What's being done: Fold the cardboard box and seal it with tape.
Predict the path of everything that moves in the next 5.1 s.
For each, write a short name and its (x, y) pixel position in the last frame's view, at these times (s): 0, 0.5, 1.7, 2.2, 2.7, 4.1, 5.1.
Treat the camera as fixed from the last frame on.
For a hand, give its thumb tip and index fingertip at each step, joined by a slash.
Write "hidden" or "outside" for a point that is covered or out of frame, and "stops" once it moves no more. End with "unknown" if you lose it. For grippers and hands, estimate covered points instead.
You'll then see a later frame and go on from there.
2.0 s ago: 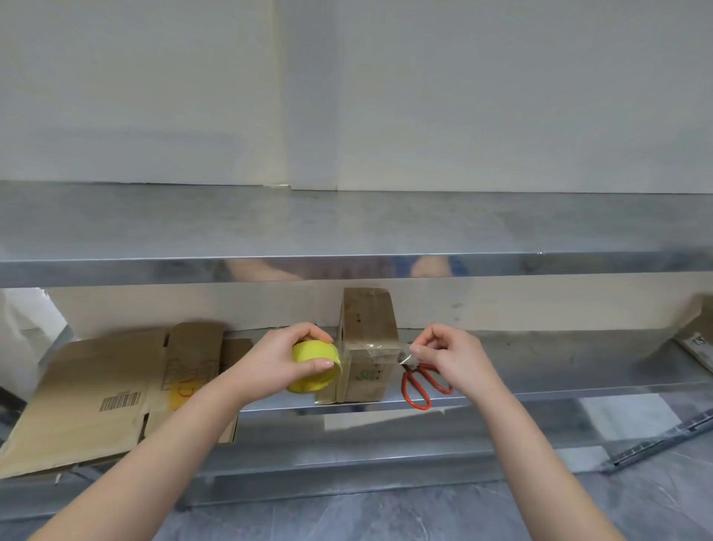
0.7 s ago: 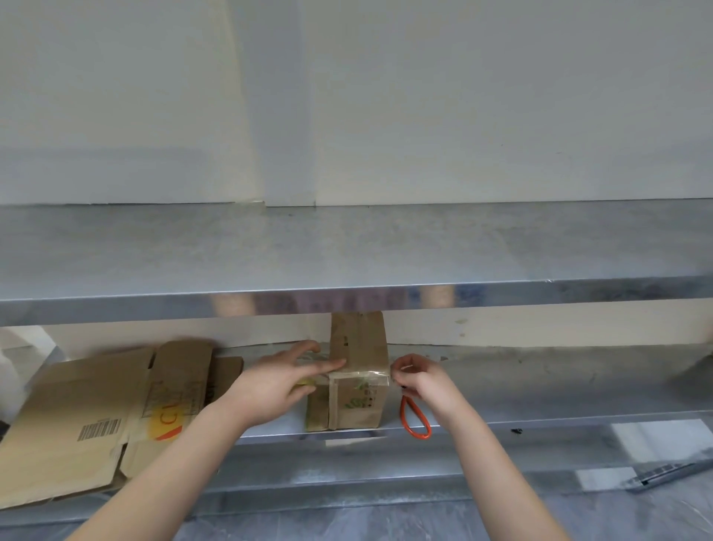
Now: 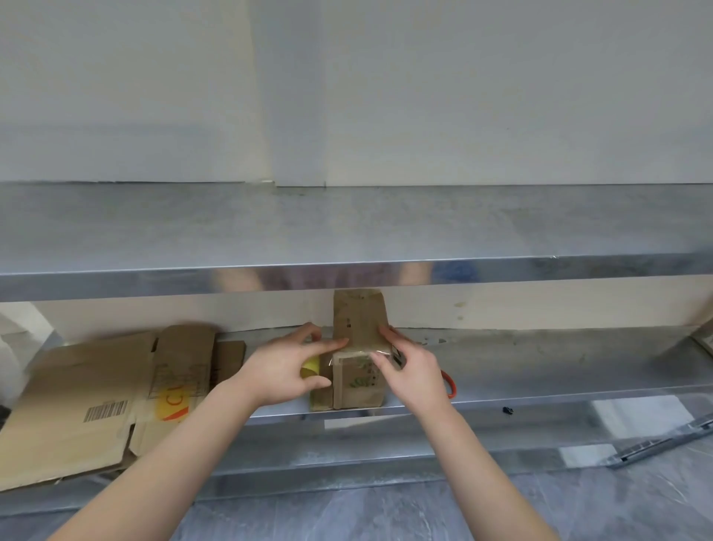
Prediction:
yellow tape roll: (310, 366) (294, 356) (286, 362) (286, 364) (288, 358) (281, 363) (279, 366)
red-handled scissors: (441, 380) (441, 380) (441, 380) (415, 374) (429, 407) (310, 434) (416, 370)
left hand: (333, 376)/(348, 335) (312, 362)/(313, 341) (303, 372)/(300, 353) (303, 372)/(299, 353) (304, 368)/(303, 349) (301, 365)/(300, 347) (301, 365)/(297, 347)
right hand: (370, 353)/(379, 326) (368, 354)/(379, 328) (410, 371)/(406, 351) (416, 402)/(435, 390) (438, 449)/(452, 437) (318, 428)/(324, 439) (411, 387)/(425, 364)

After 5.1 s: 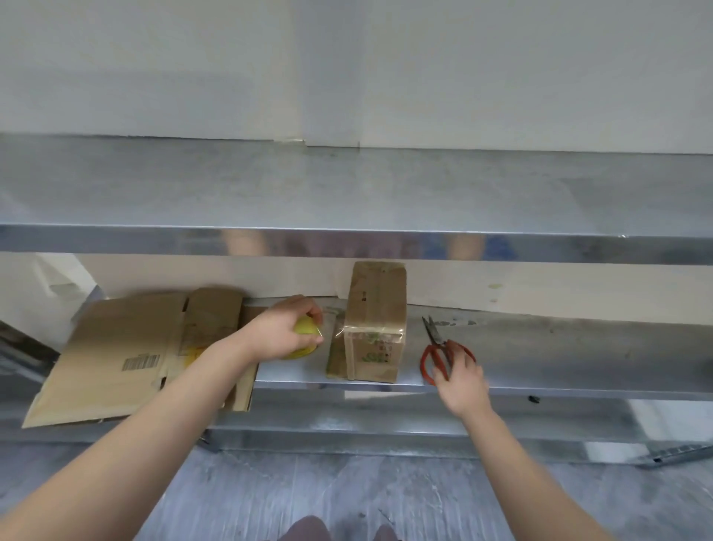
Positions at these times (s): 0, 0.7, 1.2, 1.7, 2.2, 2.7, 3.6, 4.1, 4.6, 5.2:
yellow tape roll: (302, 336) (312, 329) (264, 319) (261, 356) (244, 375) (251, 341) (259, 350) stops
left hand: (324, 337)/(320, 318) (329, 335)/(328, 318) (277, 327)/(278, 315) (264, 358)/(281, 344) (249, 401)/(264, 351) (264, 364)/(273, 333) (305, 390)/(313, 346) (362, 359)/(354, 323) (373, 337)/(364, 312) (357, 341)/(367, 313)
right hand: (435, 368)/(451, 346) (371, 346)/(375, 323) (370, 350)/(374, 323) (287, 364)/(303, 353) (276, 375)/(272, 379) (291, 362)/(290, 369) (331, 403)/(336, 373) (406, 363)/(414, 332) (397, 341)/(408, 324) (410, 346)/(410, 328)

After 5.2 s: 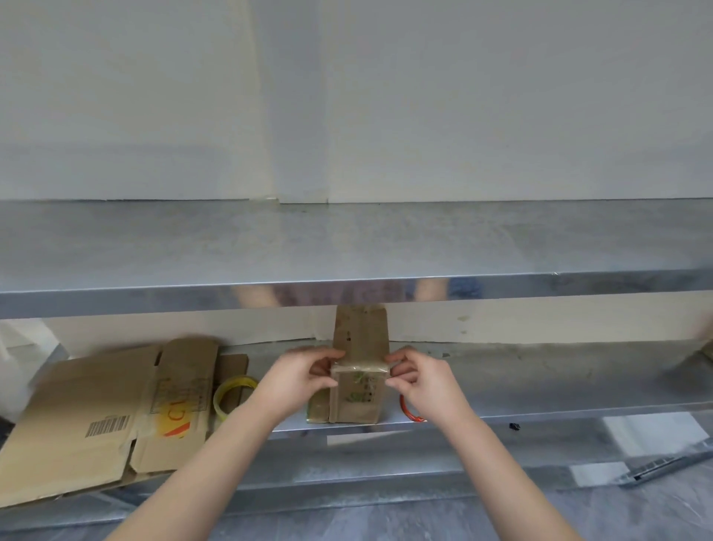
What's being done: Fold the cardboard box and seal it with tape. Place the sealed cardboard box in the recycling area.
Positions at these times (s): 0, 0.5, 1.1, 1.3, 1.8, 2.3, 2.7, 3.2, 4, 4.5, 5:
small narrow cardboard box: (360, 364) (358, 363) (361, 368) (359, 375) (357, 378) (363, 381) (366, 380) (525, 428) outside outside outside
left hand: (336, 383)/(345, 353) (345, 369)/(341, 354) (347, 384)/(332, 352) (344, 357)/(325, 326) (338, 411)/(328, 374) (340, 431)/(330, 381) (308, 415)/(313, 365) (453, 459)/(457, 408) outside outside outside
right hand: (387, 383)/(386, 366) (378, 375)/(383, 364) (369, 387)/(384, 364) (371, 397)/(390, 360) (375, 433)/(382, 391) (342, 419)/(376, 378) (352, 420)/(385, 381) (519, 486)/(560, 446) outside outside outside

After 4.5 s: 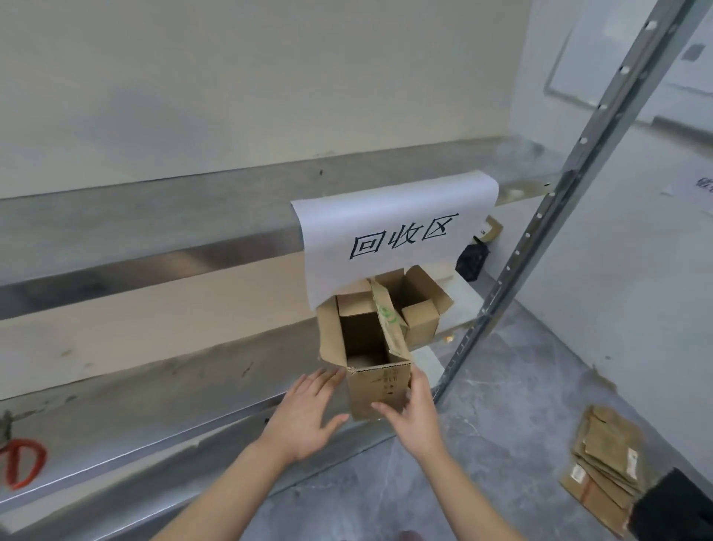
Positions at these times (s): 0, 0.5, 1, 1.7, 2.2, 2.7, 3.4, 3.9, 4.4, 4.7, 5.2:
small narrow cardboard box: (371, 352) (370, 343) (364, 329) stops
left hand: (350, 412)/(343, 365) (366, 370)/(345, 337) (329, 419)/(308, 375) outside outside outside outside outside outside outside outside
right hand: (370, 403)/(398, 361) (377, 364)/(399, 332) (371, 414)/(376, 376) outside outside outside outside outside outside outside outside

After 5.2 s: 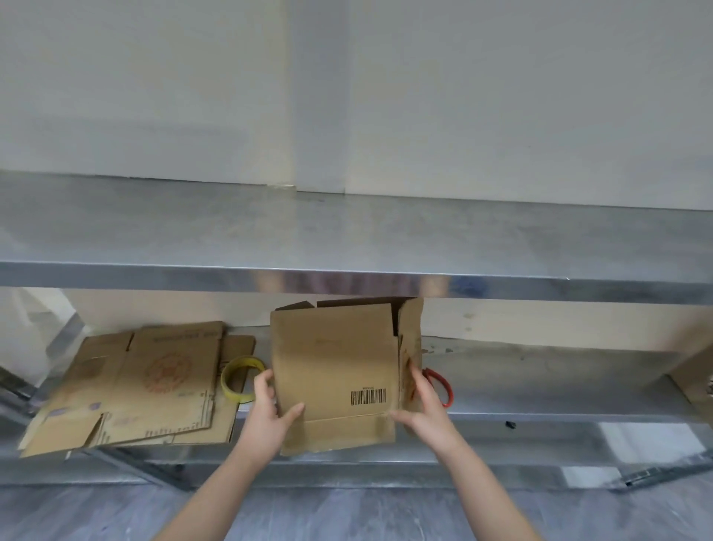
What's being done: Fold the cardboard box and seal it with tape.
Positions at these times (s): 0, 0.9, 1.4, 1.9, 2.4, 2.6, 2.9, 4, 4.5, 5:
left hand: (303, 405)/(278, 365) (320, 377)/(288, 331) (307, 361)/(293, 329) (291, 358)/(292, 330) (306, 412)/(293, 333) (304, 403)/(292, 331) (301, 344)/(305, 334) (311, 414)/(313, 350) (321, 364)/(303, 331) (313, 370)/(301, 333)
right hand: (383, 411)/(409, 362) (391, 378)/(422, 341) (405, 375)/(432, 336) (408, 357)/(421, 336) (409, 410)/(422, 339) (398, 402)/(425, 339) (398, 398)/(421, 338) (390, 396)/(395, 356) (399, 368)/(421, 331) (395, 359)/(415, 316)

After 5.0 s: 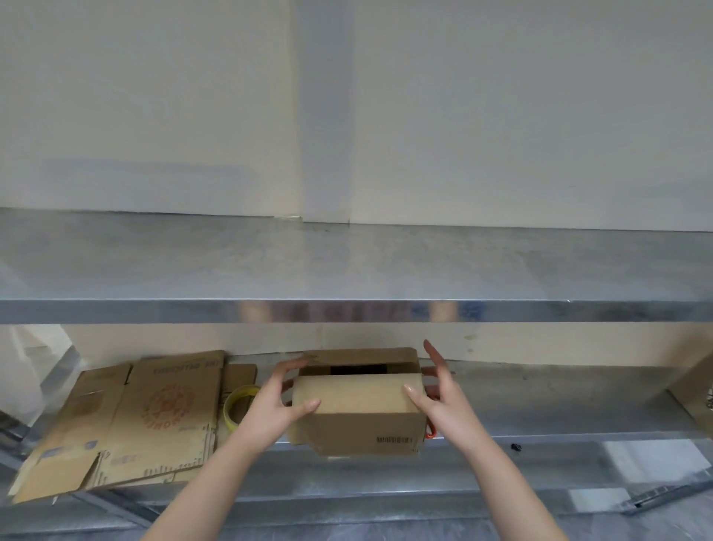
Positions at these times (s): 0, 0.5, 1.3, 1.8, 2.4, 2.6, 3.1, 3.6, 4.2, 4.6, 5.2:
yellow tape roll: (241, 408) (241, 408) (241, 408) (241, 408) (241, 408) (241, 408) (241, 408) (238, 404) (212, 387) (250, 409) (340, 390)
cardboard box with barcode and yellow sticker: (359, 402) (352, 404) (381, 404) (379, 398) stops
left hand: (321, 398)/(307, 361) (312, 401)/(302, 379) (348, 398)/(338, 364) (346, 378)/(342, 355) (341, 389)/(336, 351) (291, 410)/(285, 380) (232, 454)/(246, 420) (232, 458)/(239, 438) (221, 414)/(234, 398) (270, 427)/(284, 398) (354, 403)/(348, 377)
right hand: (403, 384)/(421, 339) (395, 397)/(400, 366) (425, 391)/(426, 366) (419, 380)/(423, 355) (400, 389)/(398, 359) (337, 409)/(332, 374) (276, 452)/(282, 424) (277, 423)/(277, 417) (261, 406)/(267, 404) (299, 405)/(303, 398) (380, 390)/(385, 394)

